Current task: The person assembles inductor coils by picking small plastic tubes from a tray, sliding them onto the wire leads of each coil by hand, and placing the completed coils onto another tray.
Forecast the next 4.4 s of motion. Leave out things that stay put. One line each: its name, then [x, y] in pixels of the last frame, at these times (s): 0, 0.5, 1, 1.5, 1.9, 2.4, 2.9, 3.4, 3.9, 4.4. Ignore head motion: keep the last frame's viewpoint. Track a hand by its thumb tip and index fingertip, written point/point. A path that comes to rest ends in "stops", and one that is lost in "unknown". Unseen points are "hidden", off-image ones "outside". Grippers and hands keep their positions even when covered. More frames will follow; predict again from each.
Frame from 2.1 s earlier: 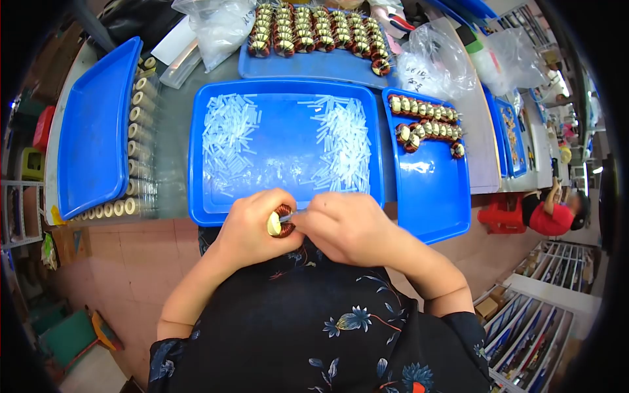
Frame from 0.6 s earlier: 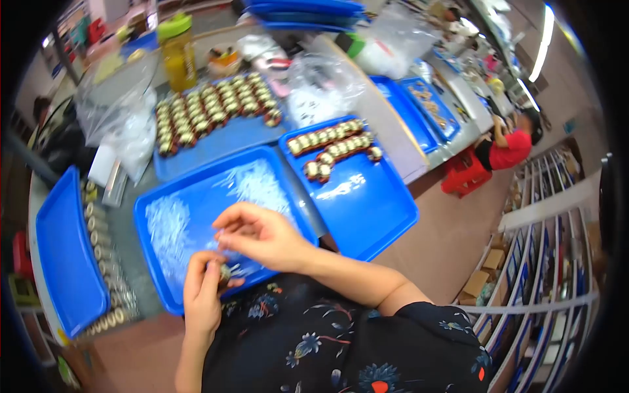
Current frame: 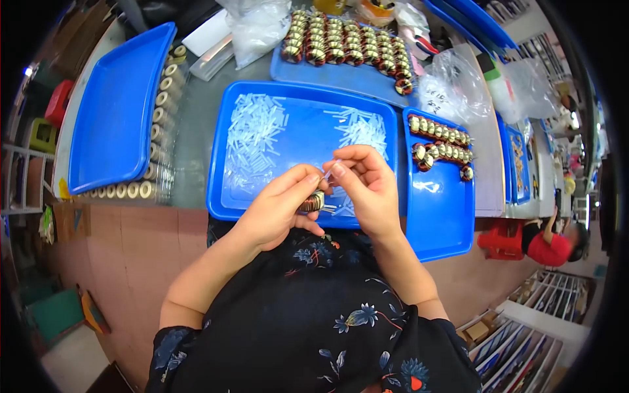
small translucent plastic tube: [327, 174] [325, 177] [325, 177] [324, 177] [325, 178] [324, 180] [323, 180] [321, 181] [321, 189] [312, 198]
left hand: [315, 174]/[327, 188] [312, 176]/[323, 188] [313, 178]/[323, 191] [312, 179]/[323, 192] [312, 180]/[322, 191] [312, 181]/[320, 191] [313, 180]/[321, 190] [311, 181]/[318, 190] [314, 186]/[322, 196] [321, 210]/[317, 169]
right hand: [335, 168]/[335, 154] [334, 170]/[335, 156] [333, 171]/[335, 158] [333, 173]/[335, 160] [333, 173]/[335, 162] [333, 174]/[335, 163] [330, 177]/[336, 166] [328, 180]/[332, 172] [326, 185]/[329, 179] [324, 201]/[319, 186]

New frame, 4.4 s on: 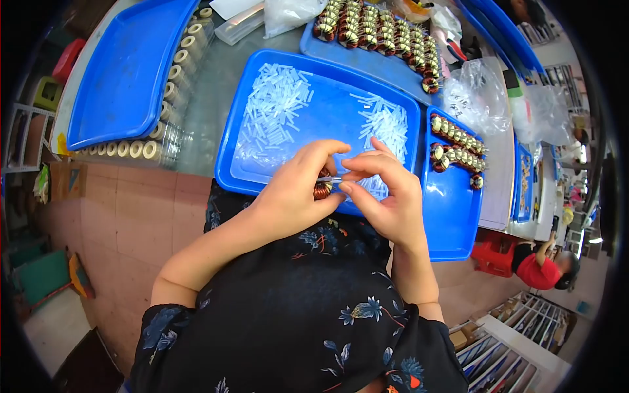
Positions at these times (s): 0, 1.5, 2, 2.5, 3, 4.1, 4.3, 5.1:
copper-wound toroidal coil: [322, 185] [313, 164] [343, 156] [345, 160] [348, 168] [354, 159] [359, 165] [486, 202]
left hand: [340, 194]/[343, 150] [326, 168]/[323, 150] [335, 171]/[346, 141] [334, 185]/[342, 147] [331, 187]/[346, 154] [342, 174]/[337, 148] [346, 180]/[343, 155] [369, 192]/[391, 166]
right hand: [347, 184]/[345, 168] [327, 176]/[318, 162] [348, 178]/[344, 146] [343, 189]/[344, 152] [341, 190]/[348, 159] [353, 166]/[354, 139] [357, 168]/[355, 145] [447, 201]/[453, 191]

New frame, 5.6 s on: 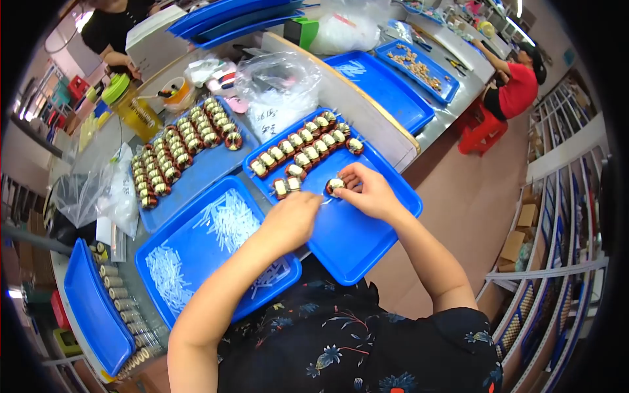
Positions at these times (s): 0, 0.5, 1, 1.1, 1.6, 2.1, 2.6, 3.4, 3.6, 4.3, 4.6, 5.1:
copper-wound toroidal coil: [336, 187] [347, 171] [351, 148] [350, 149] [346, 156] stops
copper-wound toroidal coil: [162, 188] [162, 188] [162, 188] [162, 188] [162, 188] [162, 188] [161, 189] [191, 282] [199, 285] [216, 295] stops
copper-wound toroidal coil: [294, 185] [283, 175] stops
left hand: [312, 215]/[318, 199] [310, 210]/[313, 191] [316, 242]/[321, 221] [302, 259]/[308, 237] [200, 346]/[196, 330] [187, 346]/[184, 338] [185, 341]/[183, 334] [195, 301]/[161, 282] [173, 298]/[190, 286] [222, 305]/[196, 289] [219, 299]/[199, 291] [213, 298]/[195, 290]
right hand: [337, 192]/[341, 178] [348, 179]/[356, 167] [350, 155]/[362, 142] [349, 156]/[362, 139] [355, 167]/[361, 133] [171, 187]/[166, 173] [157, 194]/[158, 188] [180, 282]/[178, 275] [188, 279]/[178, 257] [204, 289]/[206, 286] [209, 293]/[210, 289] [209, 318]/[202, 321]

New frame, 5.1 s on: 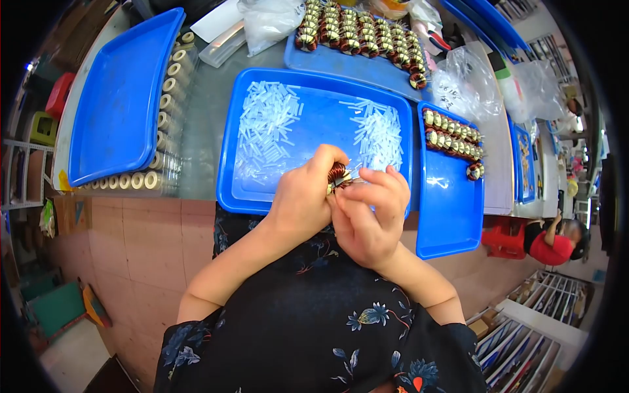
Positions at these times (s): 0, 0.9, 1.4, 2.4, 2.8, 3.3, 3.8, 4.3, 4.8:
copper-wound toroidal coil: [338, 179] [331, 187] [331, 203] [266, 224] [252, 206] [273, 207] [271, 204] [292, 205] [296, 207]
left hand: [344, 182]/[339, 160] [351, 197]/[341, 172] [349, 209]/[345, 191] [289, 232]/[292, 212] [277, 206]/[275, 201] [271, 184]/[292, 186] [269, 181]/[286, 188] [293, 184]/[308, 186] [301, 186]/[312, 189]
right hand: [337, 199]/[340, 199] [341, 210]/[341, 202] [350, 199]/[352, 190] [289, 158]/[288, 146] [297, 159]/[291, 150] [305, 167]/[308, 159] [313, 167]/[314, 161] [311, 161]/[311, 152] [313, 170]/[314, 162]

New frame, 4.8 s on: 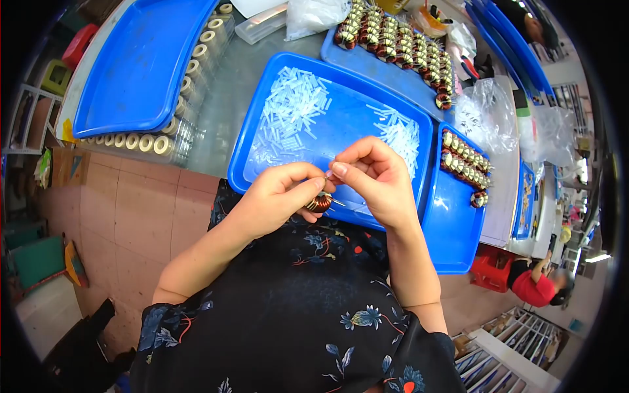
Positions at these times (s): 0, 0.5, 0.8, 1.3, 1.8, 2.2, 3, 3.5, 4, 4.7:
copper-wound toroidal coil: [318, 201] [317, 201] [317, 201] [319, 193] [312, 184] [317, 187] [328, 200] [324, 195] [336, 196] [338, 202]
small translucent plastic tube: [328, 174] [327, 172] [326, 175] [333, 174] [335, 171] [330, 180] [335, 201] [329, 195] [339, 210] [340, 217]
left hand: [321, 180]/[330, 186] [319, 179]/[328, 185] [321, 180]/[329, 186] [326, 179]/[331, 184] [325, 175]/[323, 172] [331, 205]/[333, 162] [345, 210]/[337, 187] [341, 205]/[333, 181] [329, 209]/[352, 174] [330, 215]/[347, 191]
right hand: [338, 167]/[340, 159] [337, 165]/[341, 159] [334, 172]/[337, 166] [342, 168]/[346, 164] [342, 167]/[347, 163] [340, 181]/[343, 176] [346, 203]/[350, 197] [337, 197]/[342, 179] [346, 203]/[344, 173] [342, 219]/[346, 186]

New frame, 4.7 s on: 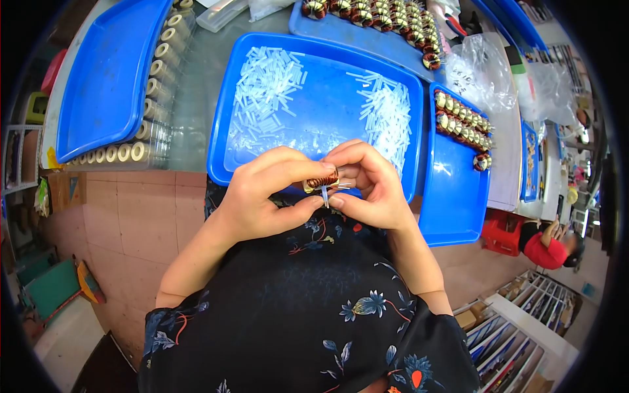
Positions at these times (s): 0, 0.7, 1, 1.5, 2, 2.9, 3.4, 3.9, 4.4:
copper-wound toroidal coil: [321, 181] [322, 179] [320, 177] [327, 151] [319, 185] [316, 156] [321, 163] [317, 176] [316, 174]
small translucent plastic tube: [325, 196] [325, 194] [325, 189] [324, 161] hidden hidden hidden hidden hidden
left hand: [315, 196]/[328, 167] [314, 189]/[328, 163] [314, 184]/[324, 159] [306, 165]/[302, 140] [312, 194]/[308, 186] [331, 180]/[313, 133] [342, 189]/[329, 152] [336, 190]/[324, 158] [335, 182]/[324, 154]
right hand: [329, 199]/[328, 162] [328, 190]/[330, 162] [326, 185]/[327, 157] [330, 157]/[313, 137] [317, 197]/[299, 187] [331, 149]/[303, 151] [340, 146]/[341, 153] [332, 192]/[337, 191] [342, 157]/[340, 157]

